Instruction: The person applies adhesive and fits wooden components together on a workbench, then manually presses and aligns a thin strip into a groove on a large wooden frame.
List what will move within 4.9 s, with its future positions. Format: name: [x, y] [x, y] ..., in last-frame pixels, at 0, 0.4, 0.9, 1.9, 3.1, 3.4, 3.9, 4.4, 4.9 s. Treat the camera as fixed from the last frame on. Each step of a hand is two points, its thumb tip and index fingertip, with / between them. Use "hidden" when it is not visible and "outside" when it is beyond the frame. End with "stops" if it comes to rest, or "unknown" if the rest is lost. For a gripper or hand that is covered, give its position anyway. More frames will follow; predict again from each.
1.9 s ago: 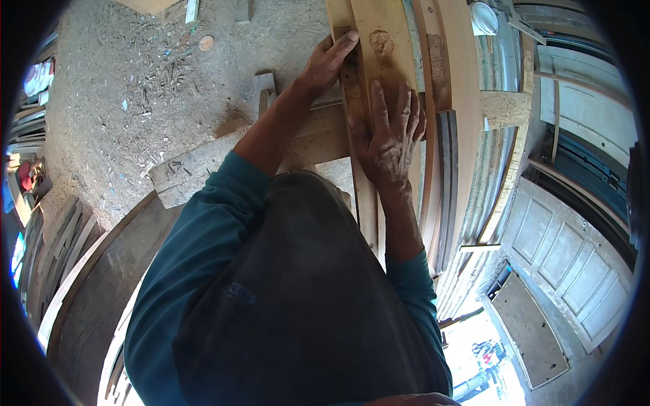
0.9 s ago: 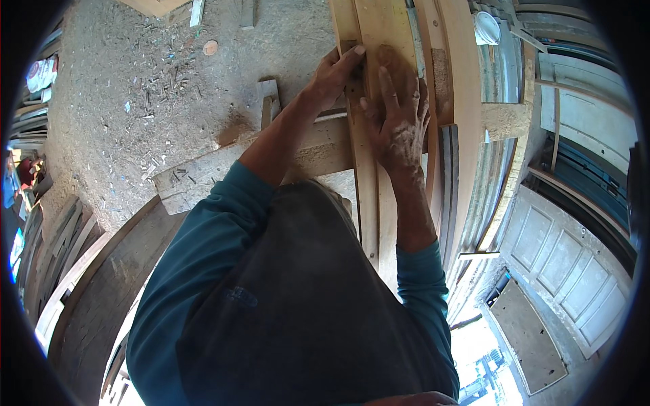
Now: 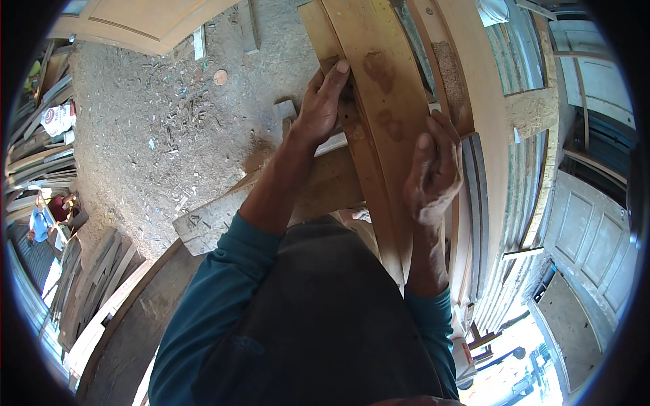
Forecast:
left hand: [343, 61]/[356, 56] [341, 61]/[357, 57] [342, 60]/[357, 56] [342, 61]/[357, 60] [347, 60]/[361, 63] stops
right hand: [423, 135]/[431, 118] [421, 137]/[426, 135] [423, 139]/[429, 135] [406, 141]/[408, 131] [391, 131]/[390, 113] [391, 138]/[391, 114] [394, 131]/[395, 103] [393, 120]/[394, 90] [385, 103]/[388, 69]

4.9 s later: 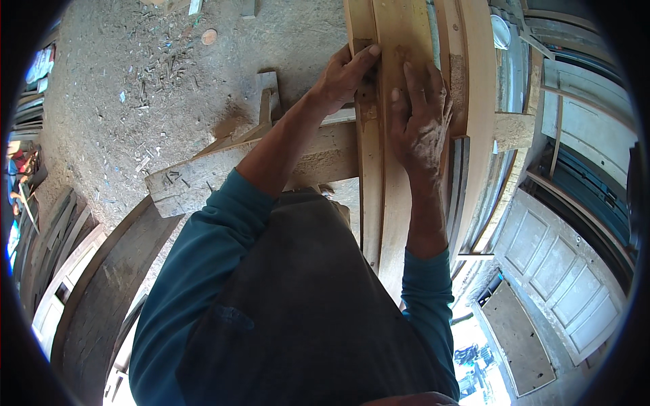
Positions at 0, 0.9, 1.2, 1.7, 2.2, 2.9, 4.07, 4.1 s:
right hand: [397, 94]/[408, 66] [385, 84]/[407, 52] [389, 83]/[412, 50] [394, 91]/[416, 45] [393, 100]/[414, 48] [390, 105]/[409, 44] [397, 140]/[409, 79] [397, 138]/[409, 77]

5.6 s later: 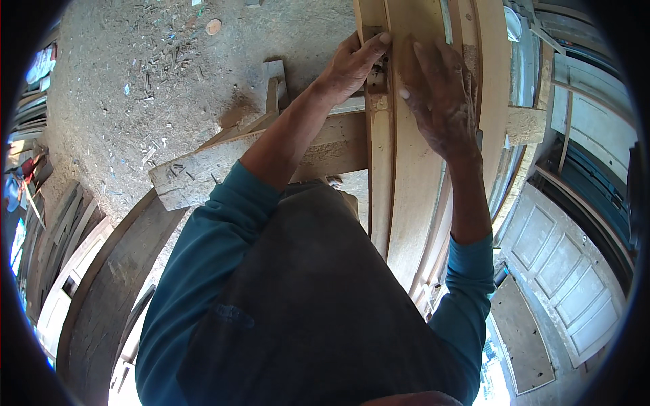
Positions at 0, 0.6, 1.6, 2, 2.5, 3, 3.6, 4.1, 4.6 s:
right hand: [400, 88]/[421, 45] [403, 63]/[418, 40] [409, 72]/[420, 53] [416, 71]/[419, 51] [414, 66]/[418, 48] [413, 69]/[418, 46] [397, 74]/[414, 36] [394, 87]/[420, 48] [391, 112]/[429, 79]

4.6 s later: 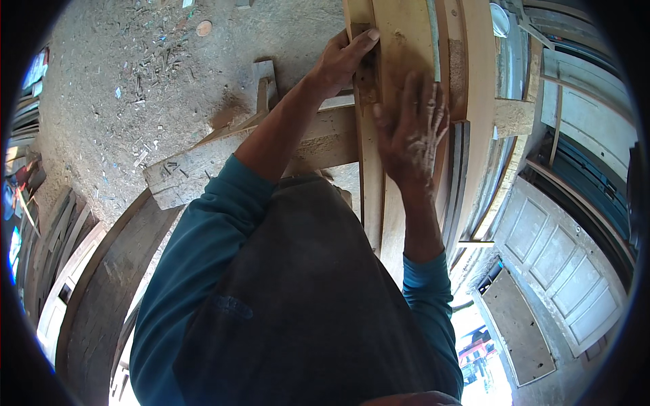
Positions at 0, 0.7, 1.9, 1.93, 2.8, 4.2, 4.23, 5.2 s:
right hand: [380, 106]/[416, 74] [365, 113]/[402, 73] [368, 99]/[412, 62] [370, 94]/[414, 58] [360, 74]/[400, 37] [397, 94]/[432, 60] [398, 103]/[432, 69] [370, 109]/[396, 64]

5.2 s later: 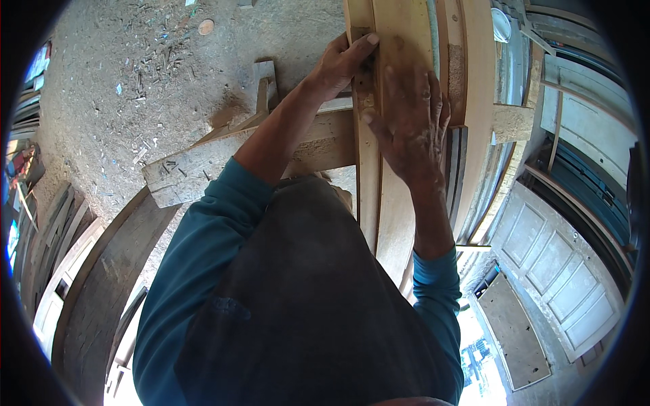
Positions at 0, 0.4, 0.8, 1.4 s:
right hand: [368, 113]/[394, 68] [374, 117]/[400, 73] [383, 117]/[404, 77] [377, 93]/[418, 60]

